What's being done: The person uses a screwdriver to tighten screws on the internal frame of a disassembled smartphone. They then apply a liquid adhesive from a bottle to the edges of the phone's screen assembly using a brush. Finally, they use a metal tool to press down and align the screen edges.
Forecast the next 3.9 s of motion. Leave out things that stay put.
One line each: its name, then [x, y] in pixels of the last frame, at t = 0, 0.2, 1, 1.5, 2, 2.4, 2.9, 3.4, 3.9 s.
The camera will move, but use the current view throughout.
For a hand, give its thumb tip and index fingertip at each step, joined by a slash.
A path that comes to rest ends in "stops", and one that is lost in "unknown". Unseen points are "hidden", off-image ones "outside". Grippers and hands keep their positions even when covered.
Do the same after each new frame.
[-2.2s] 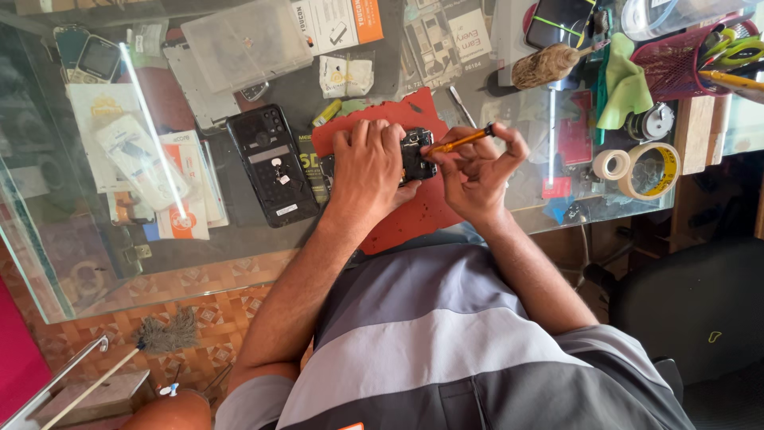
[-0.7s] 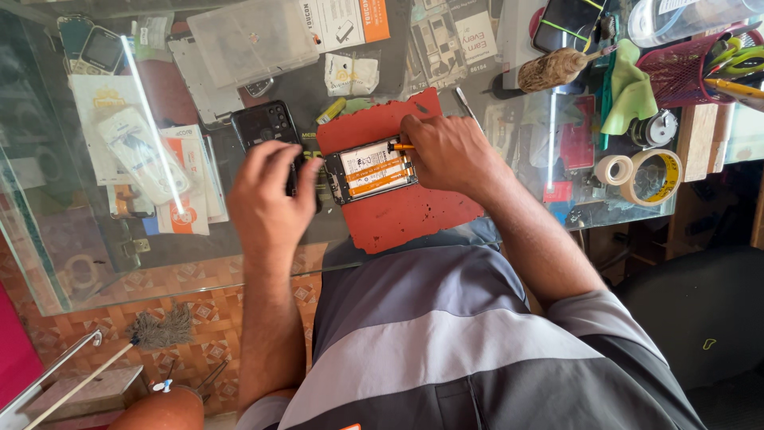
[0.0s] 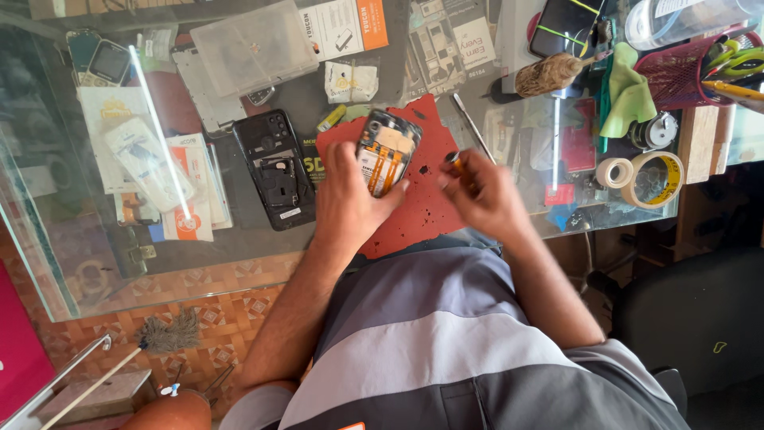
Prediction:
opened smartphone with exposed battery: [382, 158] [381, 167] [400, 179] [402, 181] [398, 185] [398, 185] [398, 185] [398, 185] [391, 181]
orange precision screwdriver: [461, 171] [425, 188] [474, 114] [479, 145] [482, 144] [469, 142] [456, 146] [446, 144] [446, 147]
black plastic motherboard cover: [278, 182] [278, 182] [278, 182] [278, 182] [284, 179] [287, 176] [286, 152] [264, 145] [264, 145]
left hand: [400, 181]/[360, 149] [373, 172]/[358, 157] [408, 223]/[395, 204] [407, 201]/[396, 169] [302, 182]/[270, 162] [302, 183]/[265, 154] [294, 168]/[267, 136] [362, 180]/[356, 161] [429, 204]/[422, 165]
right hand: [441, 178]/[453, 171] [387, 234]/[419, 158] [480, 137]/[471, 123] [469, 154]/[504, 136] [470, 151]/[505, 133] [460, 147]/[491, 135] [443, 147]/[462, 131] [434, 160]/[459, 141] [448, 158]/[466, 149]

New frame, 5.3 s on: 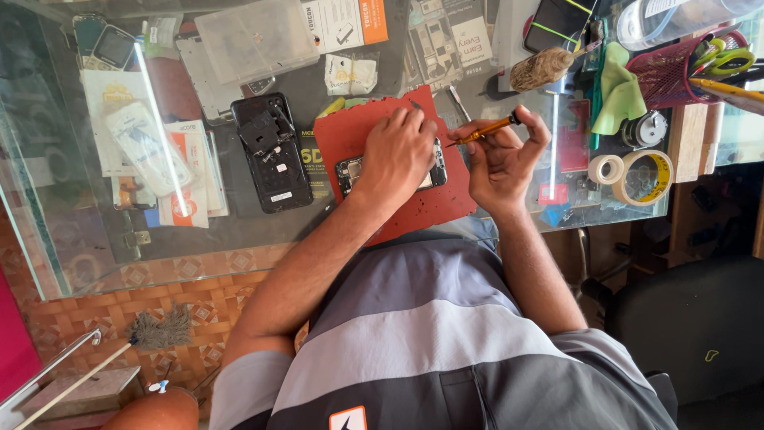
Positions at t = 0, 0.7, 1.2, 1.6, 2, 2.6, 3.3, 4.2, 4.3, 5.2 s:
orange precision screwdriver: [483, 130] [477, 142] [476, 142] [478, 141] [480, 142] [447, 153] [440, 147] [452, 143] [448, 148] [468, 146]
left hand: [425, 144]/[422, 137] [422, 133]/[417, 129] [420, 133]/[417, 130] [421, 135]/[420, 134] [414, 131]/[414, 127] [288, 160]/[272, 151] [399, 199]/[377, 165] [425, 196]/[424, 166] [424, 197]/[421, 167] [427, 162]/[423, 155]
right hand: [474, 142]/[517, 109] [464, 154]/[511, 120] [464, 155]/[510, 120] [466, 153]/[512, 118] [466, 154]/[517, 126] [440, 157]/[465, 149] [436, 163]/[454, 153] [433, 145]/[470, 124] [452, 153]/[468, 143] [460, 155]/[494, 136]

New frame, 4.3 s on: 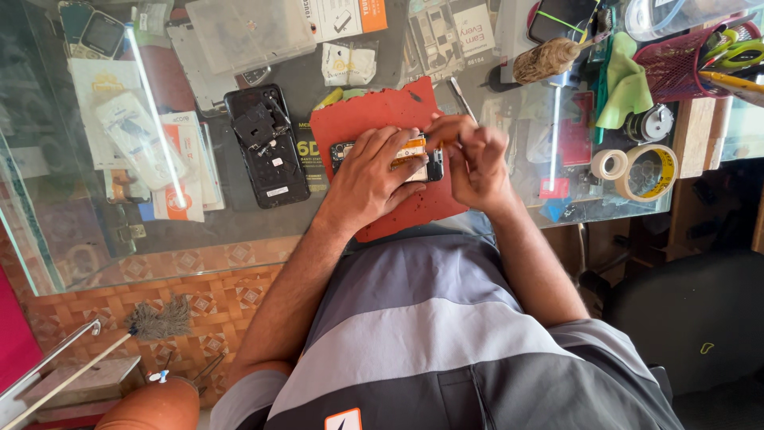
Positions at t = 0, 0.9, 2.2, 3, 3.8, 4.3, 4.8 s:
orange precision screwdriver: [448, 141] [468, 139] [451, 146] [453, 144] [449, 156] [427, 173] [432, 165]
left hand: [423, 192]/[420, 160] [426, 155]/[422, 148] [432, 184]/[416, 129] [430, 186]/[416, 130] [429, 185]/[417, 130] [418, 184]/[417, 130] [426, 182]/[425, 126]
right hand: [452, 146]/[468, 136] [460, 149]/[495, 129] [454, 157]/[467, 153] [450, 151]/[469, 137] [445, 158]/[480, 144] [435, 177]/[435, 177] [443, 162]/[448, 149]

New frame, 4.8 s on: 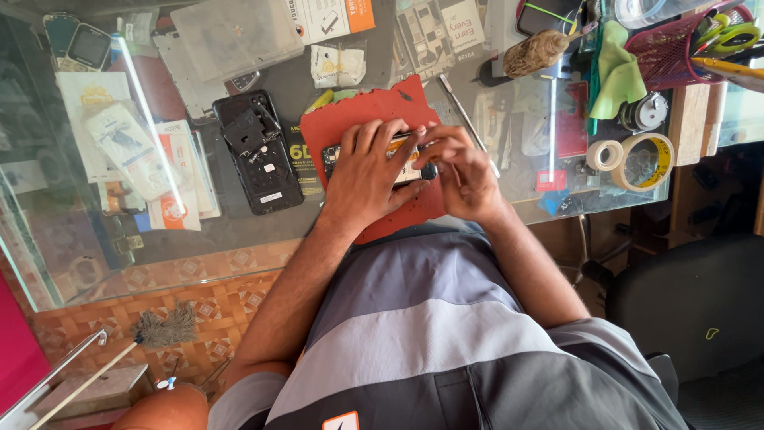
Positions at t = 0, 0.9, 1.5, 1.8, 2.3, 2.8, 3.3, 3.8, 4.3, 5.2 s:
orange precision screwdriver: [427, 167] [409, 202] [377, 238] [471, 198] [454, 177] [441, 176] [427, 178] [447, 168] [426, 174] [405, 213]
left hand: [423, 183]/[420, 127] [419, 184]/[421, 128] [403, 171]/[401, 132] [404, 177]/[391, 134] [407, 191]/[394, 144] stops
right hand: [439, 163]/[443, 152] [432, 176]/[427, 153] [408, 237]/[382, 224] [446, 191]/[445, 186] [448, 179]/[479, 170] [430, 173]/[455, 163] [440, 193]/[448, 180] [429, 170]/[457, 147] [435, 186]/[436, 172] [430, 203]/[412, 185]

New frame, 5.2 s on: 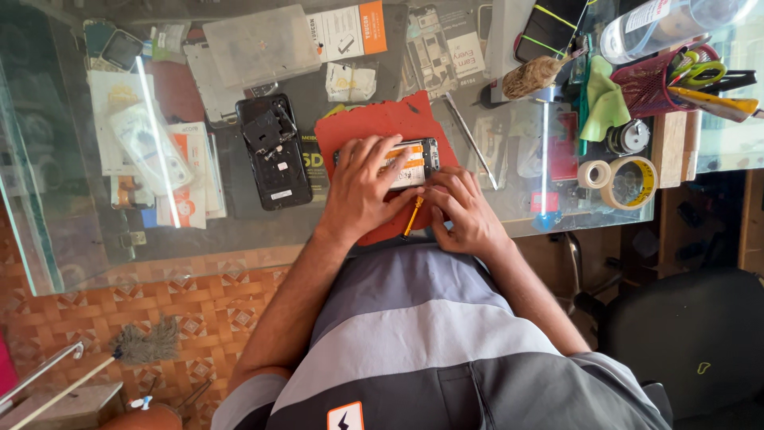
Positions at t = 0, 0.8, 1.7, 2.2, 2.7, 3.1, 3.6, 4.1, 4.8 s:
orange precision screwdriver: [413, 215] [469, 182] [447, 187] [447, 176] [448, 177] [450, 173] [443, 179] stops
left hand: [417, 191]/[405, 149] [424, 189]/[418, 139] [424, 188]/[418, 138] [426, 190]/[419, 136] [427, 189]/[422, 133] [427, 188]/[423, 136] [426, 186]/[422, 138] [427, 187]/[422, 138] [424, 186]/[418, 143]
right hand: [435, 207]/[421, 188] [468, 190]/[509, 174] [439, 191]/[467, 194] [436, 177]/[459, 166] [436, 174]/[455, 169] [440, 173]/[462, 167] [443, 183]/[454, 179] [432, 186]/[450, 180] [445, 188]/[445, 183]

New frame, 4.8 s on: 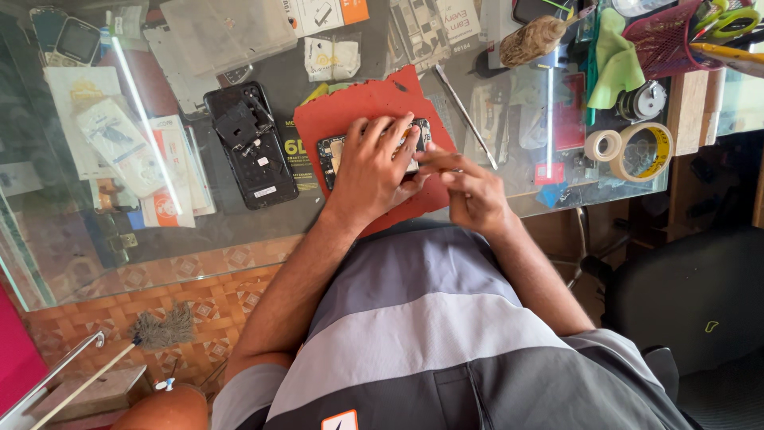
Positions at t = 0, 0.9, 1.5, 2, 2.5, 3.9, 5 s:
opened smartphone with exposed battery: [375, 153] [374, 155] [373, 154] [373, 155] [374, 153] [388, 169] [382, 166]
orange precision screwdriver: [437, 171] [443, 172] [442, 166] [441, 165] [480, 135] [434, 201] [454, 191]
left hand: [423, 174]/[414, 128] [425, 167]/[409, 133] [424, 166]/[408, 133] [425, 172]/[407, 129] [419, 173]/[415, 118] [415, 133]/[415, 132] [390, 102]/[389, 90]
right hand: [445, 176]/[445, 176] [438, 171]/[450, 168] [446, 164]/[450, 163] [444, 180]/[455, 167] [464, 146]/[522, 106] [427, 174]/[442, 193] [442, 167]/[460, 185]

